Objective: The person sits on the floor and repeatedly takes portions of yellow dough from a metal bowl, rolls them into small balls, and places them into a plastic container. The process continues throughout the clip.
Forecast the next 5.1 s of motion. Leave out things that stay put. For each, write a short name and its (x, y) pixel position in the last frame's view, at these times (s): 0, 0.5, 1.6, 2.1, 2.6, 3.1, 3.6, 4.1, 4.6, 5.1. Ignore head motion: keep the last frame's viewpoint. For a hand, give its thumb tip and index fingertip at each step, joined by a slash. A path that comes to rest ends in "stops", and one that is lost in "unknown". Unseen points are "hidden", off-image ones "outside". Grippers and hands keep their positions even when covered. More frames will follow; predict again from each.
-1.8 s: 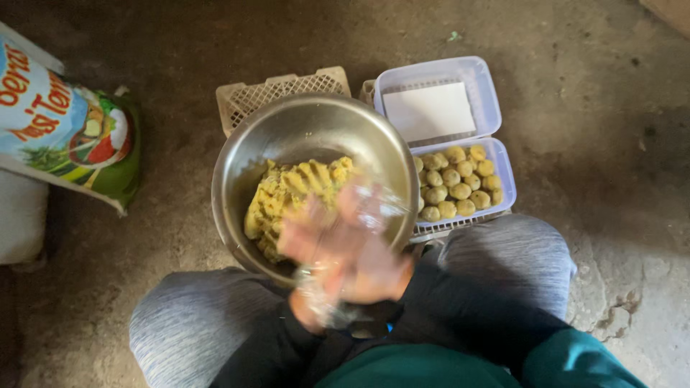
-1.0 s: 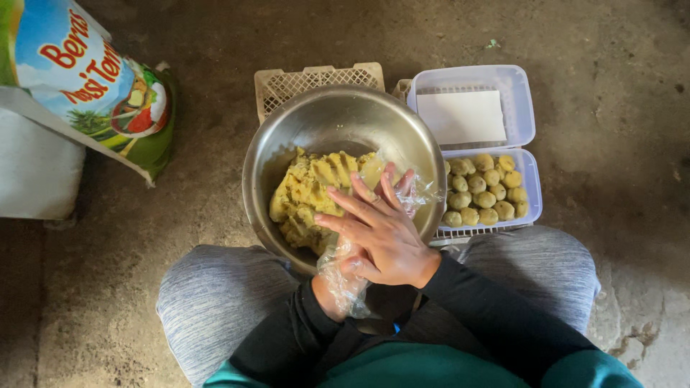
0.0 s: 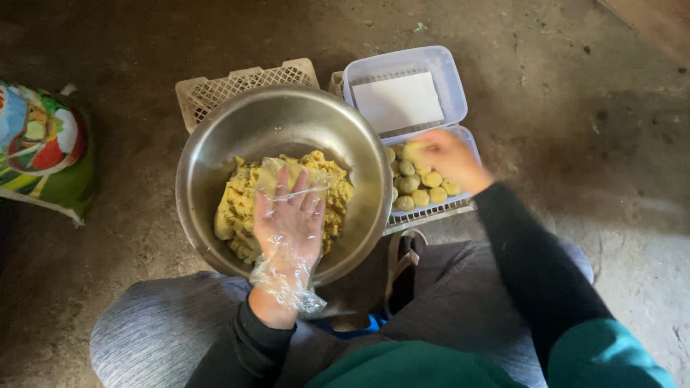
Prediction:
yellow dough ball: hidden hidden (353, 191) (345, 204) (367, 184) (385, 188) (387, 176) (383, 176) (364, 195) (340, 221)
left hand: (261, 191)/(288, 168) (253, 187)/(278, 161) (321, 192)/(331, 186) (335, 199)/(337, 190) (316, 190)/(323, 183) (330, 195)/(327, 172) (305, 190)/(321, 169) (322, 200)/(303, 176) (291, 245)/(267, 177) (317, 198)/(338, 168)
right hand: (414, 154)/(410, 142) (453, 147)/(464, 143) (360, 193)/(355, 190) (343, 218)/(336, 187) (374, 178)/(361, 172) (380, 165)/(368, 173) (394, 142)/(376, 175) (380, 150)/(374, 165) (313, 241)/(275, 218) (315, 195)/(293, 155)

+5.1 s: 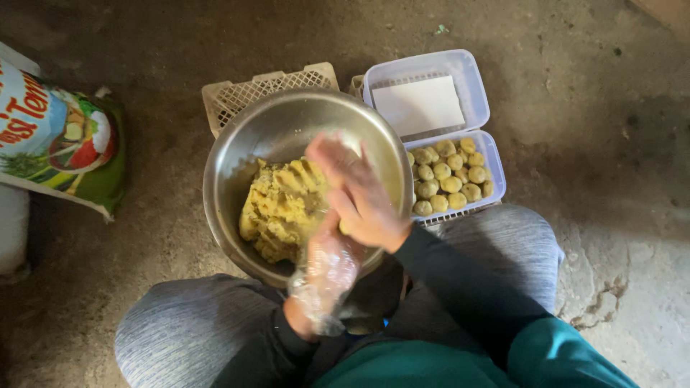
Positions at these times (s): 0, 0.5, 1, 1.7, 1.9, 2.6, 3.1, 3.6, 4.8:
yellow dough ball: (345, 225) (338, 230) (332, 235) (418, 149) (471, 155) hidden hidden hidden hidden
yellow dough ball: hidden hidden hidden hidden hidden hidden (367, 194) (358, 203) (385, 194)
left hand: (323, 202)/(344, 172) (308, 218)/(323, 186) (285, 187)/(331, 160) (275, 197)/(301, 176) (269, 195)/(296, 175) (272, 190)/(285, 172) (292, 197)/(296, 181) (343, 196)/(348, 187) (342, 204)/(342, 182)
right hand: (321, 199)/(300, 160) (320, 231)/(298, 197) (340, 221)/(316, 196) (418, 156)/(413, 139) (466, 152)/(476, 142) (352, 218)/(351, 203) (369, 200)/(373, 199) (362, 205)/(363, 193) (382, 174)/(369, 176)

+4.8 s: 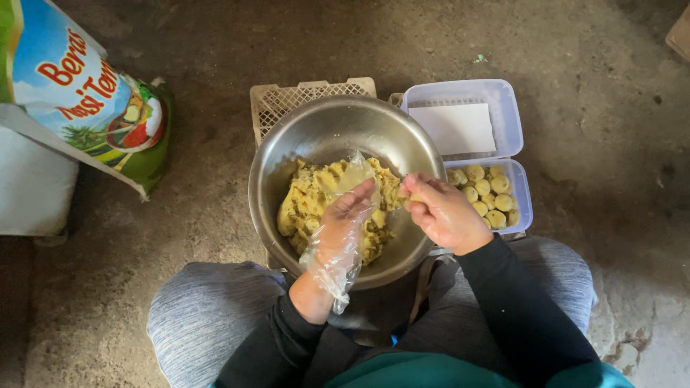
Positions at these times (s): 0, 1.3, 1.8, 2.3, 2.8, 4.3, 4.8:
yellow dough ball: (415, 198) (438, 193) (415, 211) hidden hidden (498, 155) (502, 164)
left hand: (369, 205)/(372, 185) (361, 202)/(370, 187) (346, 196)/(382, 190) (343, 207)/(376, 183) (324, 267)/(306, 225) (314, 192)/(338, 180) (306, 188)/(329, 174)
right hand: (414, 179)/(401, 180) (457, 148)/(445, 187) (394, 203)/(394, 208) (350, 233)/(351, 178) (333, 281)/(302, 251) (495, 158)/(493, 148) (498, 146)/(507, 139)

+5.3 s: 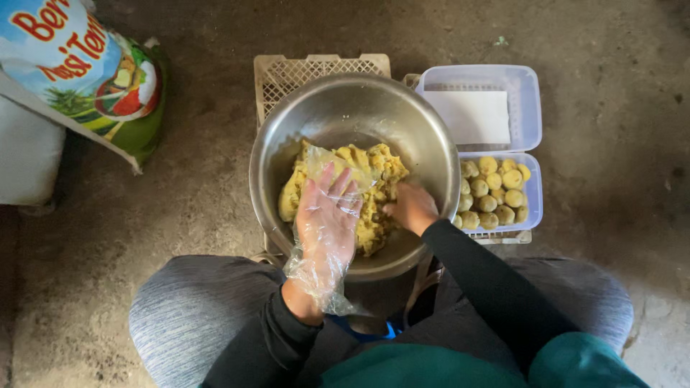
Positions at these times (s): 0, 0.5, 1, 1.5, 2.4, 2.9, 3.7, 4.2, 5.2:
yellow dough ball: hidden hidden (396, 208) (391, 210) (432, 208) (441, 202) (470, 197) (441, 211) (379, 240)
left hand: (307, 181)/(333, 164) (314, 180)/(336, 164) (381, 217)/(387, 206) (383, 198)/(390, 192) (369, 200)/(376, 191) (378, 207)/(370, 185) (402, 229)/(393, 199) (320, 248)/(306, 202) (329, 195)/(360, 157)
right hand: (387, 209)/(399, 196) (366, 240)/(363, 234) (402, 213)/(393, 207) (386, 222)/(385, 184) (450, 157)/(429, 201) (455, 168)/(433, 190) (480, 157)/(471, 190) (349, 257)/(326, 203) (388, 224)/(357, 184)

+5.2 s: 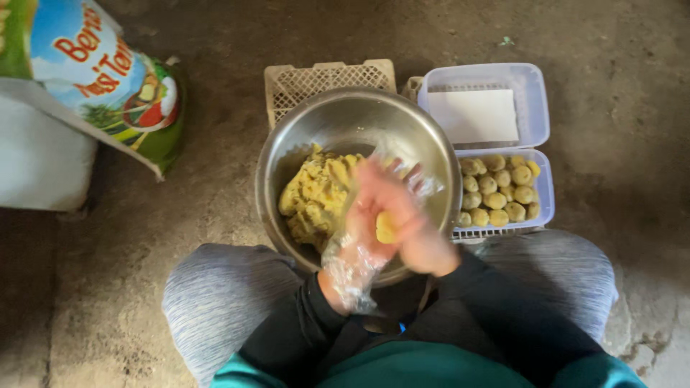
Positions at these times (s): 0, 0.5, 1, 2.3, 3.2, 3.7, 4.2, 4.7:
yellow dough ball: (386, 227) (377, 219) (492, 154) hidden hidden hidden hidden hidden
yellow dough ball: hidden hidden hidden hidden (393, 197) (440, 186) (446, 192) (409, 191)
left hand: (340, 186)/(370, 151) (342, 168)/(363, 146) (349, 179)/(362, 170) (372, 178)/(370, 164) (394, 194)/(394, 181) (386, 197)/(391, 184) (390, 209)/(394, 178) (391, 191)/(394, 178)
right hand: (392, 209)/(364, 173) (378, 230)/(376, 206) (498, 148)/(496, 138) (392, 239)/(395, 240) (397, 210)/(395, 182) (441, 172)/(421, 167) (478, 153)/(437, 188) (409, 201)/(397, 174)

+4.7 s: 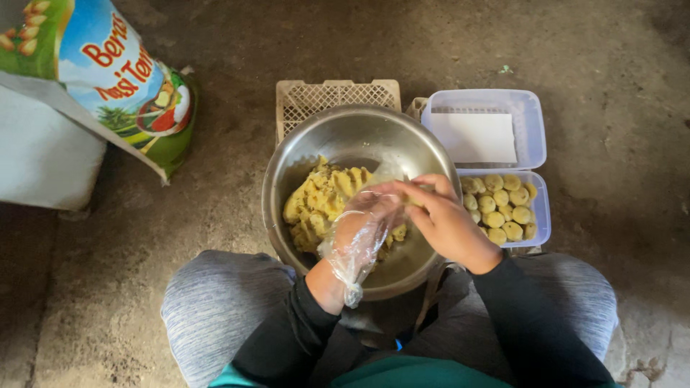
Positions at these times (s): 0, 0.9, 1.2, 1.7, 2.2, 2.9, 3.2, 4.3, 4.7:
yellow dough ball: (410, 199) (437, 201) (447, 206) hidden hidden (376, 231) hidden hidden hidden
left hand: (393, 199)/(395, 187) (384, 193)/(388, 184) (369, 184)/(372, 165) (372, 189)/(399, 178) (350, 244)/(349, 198) (338, 181)/(378, 161) (334, 183)/(364, 170) (362, 197)/(364, 186) (371, 193)/(368, 179)
right hand: (410, 208)/(399, 183) (430, 186)/(423, 185) (446, 181)/(431, 206) (374, 205)/(382, 155) (369, 256)/(359, 209) (380, 241)/(378, 215) (378, 252)/(367, 234) (386, 215)/(395, 206) (391, 251)/(393, 249)

